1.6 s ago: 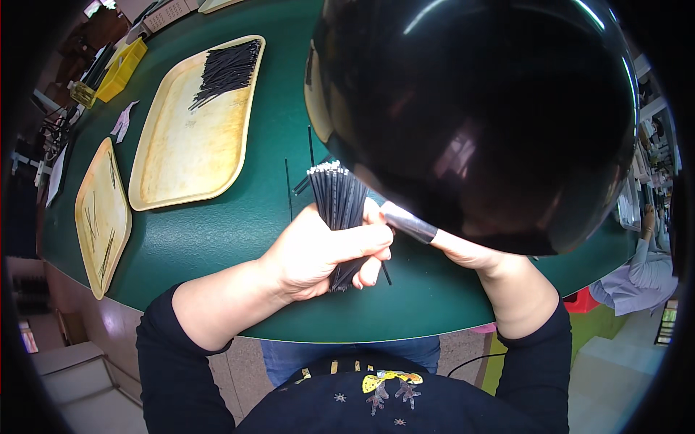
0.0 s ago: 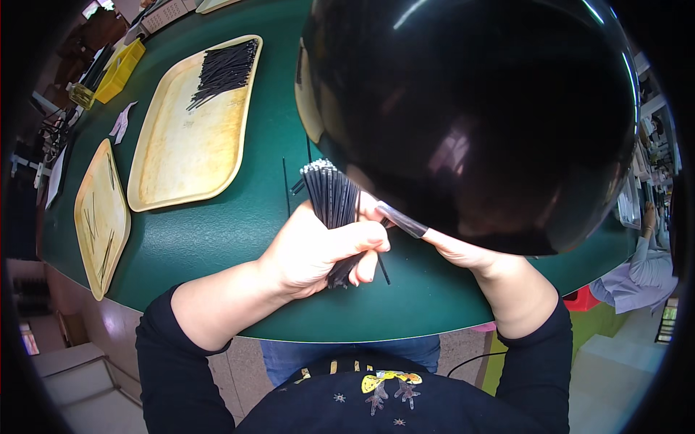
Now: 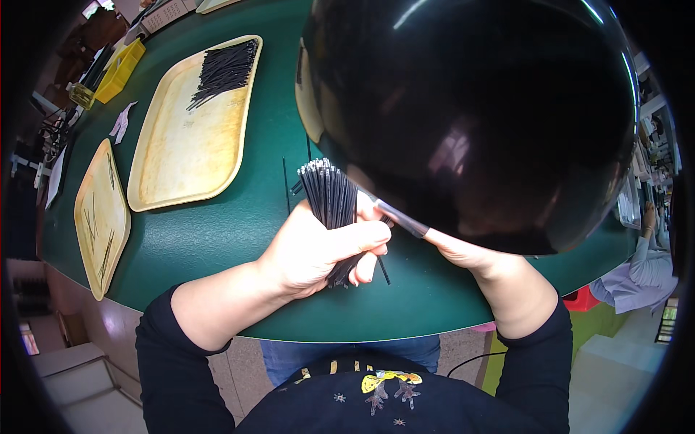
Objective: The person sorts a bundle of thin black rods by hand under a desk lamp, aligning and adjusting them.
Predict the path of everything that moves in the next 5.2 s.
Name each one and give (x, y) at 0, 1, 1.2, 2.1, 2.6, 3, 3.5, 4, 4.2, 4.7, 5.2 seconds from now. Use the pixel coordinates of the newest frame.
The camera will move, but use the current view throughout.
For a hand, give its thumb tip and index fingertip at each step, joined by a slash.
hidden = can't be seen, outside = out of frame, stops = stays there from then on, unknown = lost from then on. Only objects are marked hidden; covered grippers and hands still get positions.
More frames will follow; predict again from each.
bundle of thin black rods: (335, 212) (330, 205) (328, 203) (321, 198) (321, 199) (320, 199) (335, 204) (335, 206) (346, 217) (332, 206) (331, 209)
left hand: (384, 226)/(382, 234) (381, 221)/(374, 230) (380, 219)/(372, 231) (375, 210)/(366, 223) (379, 215)/(372, 223) (379, 214)/(371, 220) (380, 210)/(380, 220) (374, 215)/(377, 214) (391, 242)/(392, 250) (379, 222)/(380, 234) (381, 231)/(380, 241)
right hand: (400, 225)/(395, 201) (418, 225)/(419, 194) (428, 219)/(431, 184) (421, 218)/(421, 187) (425, 215)/(424, 187) (424, 212)/(426, 180) (401, 209)/(382, 209) (408, 212)/(387, 190) (390, 226)/(384, 213) (430, 230)/(432, 174) (408, 236)/(408, 203)

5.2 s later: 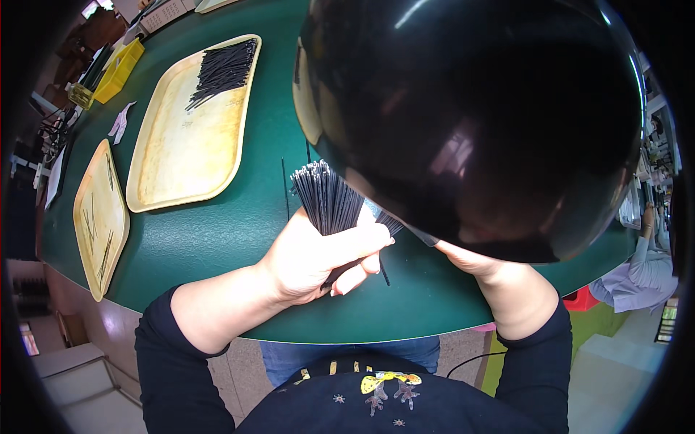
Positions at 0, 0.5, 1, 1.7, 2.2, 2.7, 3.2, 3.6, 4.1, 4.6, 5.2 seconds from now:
bundle of thin black rods: (330, 209) (333, 208) (329, 209) (322, 209) (350, 217) (335, 210) (345, 216) (335, 212) (347, 221) (338, 208) (337, 209)
left hand: (381, 232)/(380, 242) (364, 218)/(377, 237) (379, 228)/(372, 240) (378, 228)/(375, 236) (395, 243)/(408, 248) (385, 227)/(374, 249) (390, 230)/(390, 246) (383, 225)/(381, 239) (386, 223)/(401, 231) (384, 223)/(375, 245) (381, 228)/(379, 240)
right hand: (408, 237)/(408, 204) (423, 222)/(423, 188) (413, 210)/(417, 179) (419, 214)/(414, 181) (423, 218)/(388, 201) (452, 226)/(444, 151) (429, 232)/(430, 164) (416, 233)/(416, 174) (425, 222)/(411, 175) (432, 250)/(404, 192) (455, 215)/(399, 183)

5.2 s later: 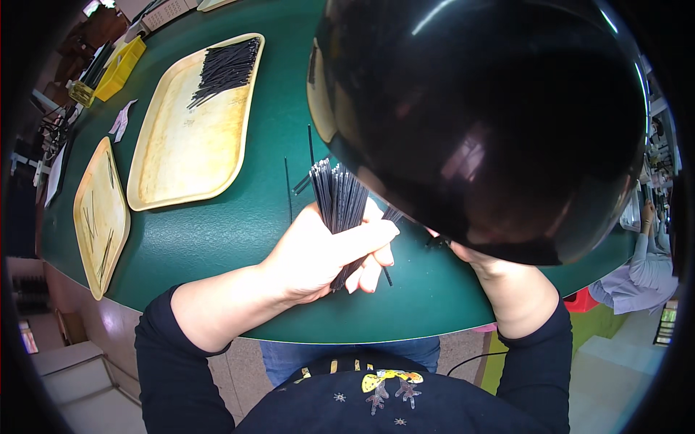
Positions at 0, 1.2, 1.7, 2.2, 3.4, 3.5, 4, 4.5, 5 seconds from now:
bundle of thin black rods: (341, 209) (345, 197) (352, 206) (338, 208) (321, 196) (320, 197) (331, 203) (333, 209) (339, 213)
left hand: (385, 229)/(382, 240) (378, 206)/(383, 210) (394, 230)/(411, 234) (389, 227)/(382, 248) (370, 209)/(357, 212) (368, 209)/(355, 211) (376, 218)/(375, 238) (380, 226)/(377, 249) (382, 220)/(383, 248)
right hand: (459, 216)/(403, 184) (470, 140)/(440, 123) (430, 223)/(414, 180) (420, 223)/(422, 181) (420, 206)/(433, 161) (421, 204)/(437, 157) (421, 202)/(427, 157) unknown

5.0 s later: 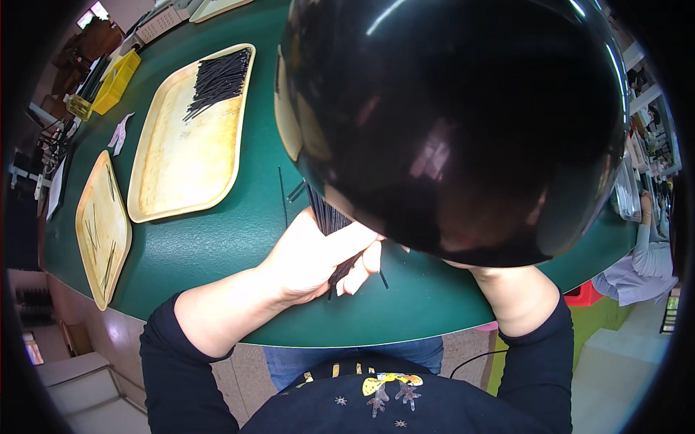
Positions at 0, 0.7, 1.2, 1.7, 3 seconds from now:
bundle of thin black rods: (331, 219) (331, 218) (323, 213) (318, 206) (336, 214)
left hand: (374, 224)/(376, 252) (379, 227)/(371, 259) (369, 222)/(365, 251) (366, 216)/(364, 242) (373, 218)/(357, 224)

